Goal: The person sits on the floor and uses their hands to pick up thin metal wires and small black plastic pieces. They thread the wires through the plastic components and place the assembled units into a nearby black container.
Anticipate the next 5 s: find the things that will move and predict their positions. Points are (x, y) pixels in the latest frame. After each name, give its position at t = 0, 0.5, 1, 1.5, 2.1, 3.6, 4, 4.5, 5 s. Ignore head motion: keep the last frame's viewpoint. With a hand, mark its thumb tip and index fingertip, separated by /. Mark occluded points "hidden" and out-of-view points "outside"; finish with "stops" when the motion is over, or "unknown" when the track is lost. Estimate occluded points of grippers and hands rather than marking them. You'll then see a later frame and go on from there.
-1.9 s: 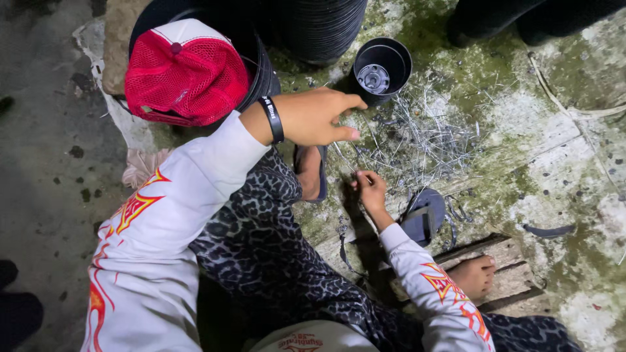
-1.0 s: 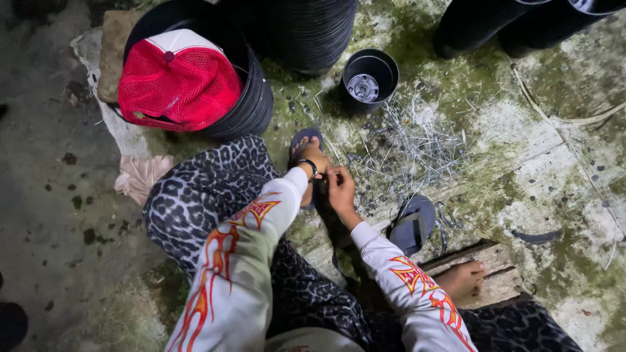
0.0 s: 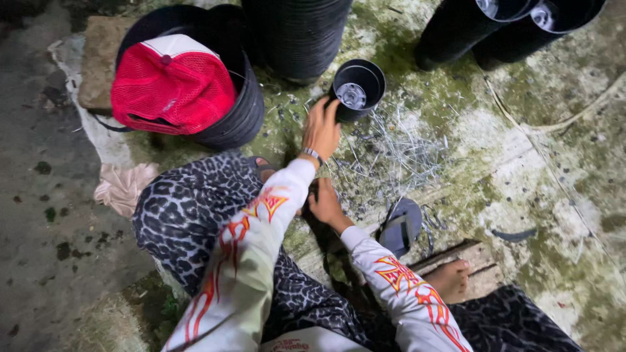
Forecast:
left hand: (336, 127)/(334, 104) (347, 106)/(349, 106) (341, 105)/(358, 100) (344, 114)/(353, 113) (356, 92)/(366, 91) (358, 84)/(365, 77) (358, 84)/(365, 78) (358, 86)/(366, 77) (356, 90)/(366, 77)
right hand: (312, 196)/(316, 182) (300, 246)/(295, 232) (308, 249)/(305, 233) (310, 245)/(310, 236) (309, 246)/(310, 239) (314, 241)/(319, 235) stops

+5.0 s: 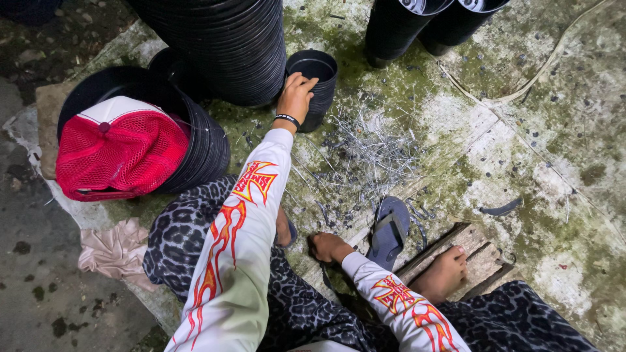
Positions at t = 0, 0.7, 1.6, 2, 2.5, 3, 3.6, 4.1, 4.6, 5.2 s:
left hand: (311, 95)/(317, 80) (311, 99)/(317, 79) (309, 102)/(318, 80) (308, 102)/(317, 78) (307, 102)/(317, 78) (306, 103)/(317, 77) (298, 97)/(316, 78) stops

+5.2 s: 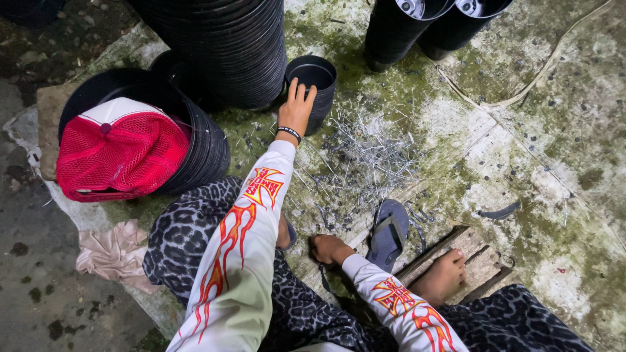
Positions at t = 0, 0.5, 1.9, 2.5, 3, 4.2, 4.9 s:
short stack of small black pots: (312, 89) (315, 89) (305, 105) stops
left hand: (298, 103)/(313, 87) (313, 107)/(317, 99) (313, 127)/(317, 114) (291, 208)/(296, 201) (286, 281)/(290, 255) (304, 251)/(305, 221) (334, 188)/(325, 176)
right hand: (315, 252)/(319, 247) (315, 252)/(317, 246) (322, 248)/(322, 242) (326, 214)/(328, 196) (322, 206)/(326, 183) (299, 231)/(297, 210) (391, 176)/(404, 170)

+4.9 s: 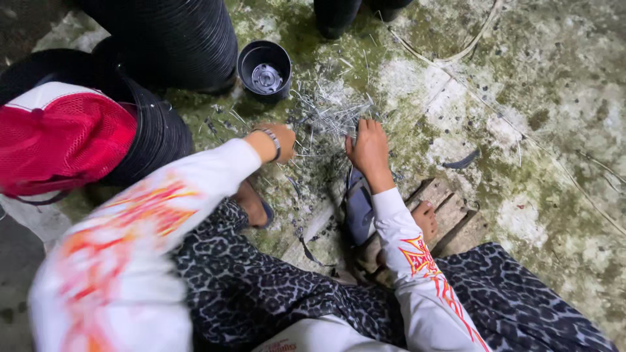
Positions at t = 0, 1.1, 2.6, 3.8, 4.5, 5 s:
tangle of thin silvery wires: (337, 112) (388, 127) (397, 130) (372, 136) (369, 143) (371, 135)
left hand: (295, 156)/(285, 146) (385, 121)/(385, 112) (392, 114)/(394, 115) (349, 82)/(346, 76) (371, 103)/(380, 113) (361, 121)/(365, 122)
right hand: (349, 136)/(359, 128) (399, 146)/(399, 145) (406, 123)/(412, 111) (475, 79)/(479, 73) (376, 131)/(374, 136) (410, 145)/(403, 134)

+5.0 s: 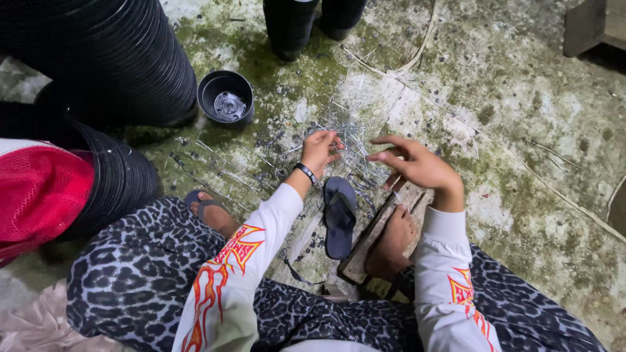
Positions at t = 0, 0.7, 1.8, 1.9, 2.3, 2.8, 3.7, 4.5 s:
tangle of thin silvery wires: (344, 147) (338, 144) (335, 138) (334, 137) (337, 148) (339, 149) (339, 143) (340, 142)
left hand: (332, 135)/(336, 135) (366, 187)/(367, 194) (341, 148)/(345, 144) (342, 146)/(343, 142) (327, 127)/(326, 122) (353, 140)/(352, 130) (333, 125)/(333, 118) (336, 117)/(337, 110)
right hand: (384, 154)/(376, 145) (362, 136)/(358, 141) (352, 149)/(349, 156) (352, 150)/(349, 153) (362, 155)/(360, 159) (354, 150)/(354, 150) (363, 151)/(361, 155) (346, 172)/(343, 176)

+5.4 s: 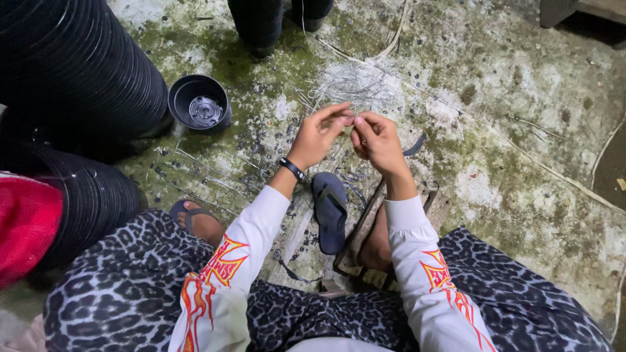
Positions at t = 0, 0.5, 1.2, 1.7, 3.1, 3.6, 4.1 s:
long thin silvery strip: (352, 117) (336, 124) (307, 116) (314, 149) (382, 314) (366, 295) (357, 286)
left hand: (342, 122)/(348, 107) (325, 103)/(328, 105) (268, 87)/(262, 105) (271, 184)/(276, 198) (317, 198)/(297, 212) (256, 234)/(224, 240) (209, 275)/(197, 282)
right hand: (357, 120)/(348, 126) (346, 138)/(337, 142) (341, 151)/(351, 162) (339, 121)/(351, 138) (423, 327)/(420, 332) outside (471, 301)/(465, 314)

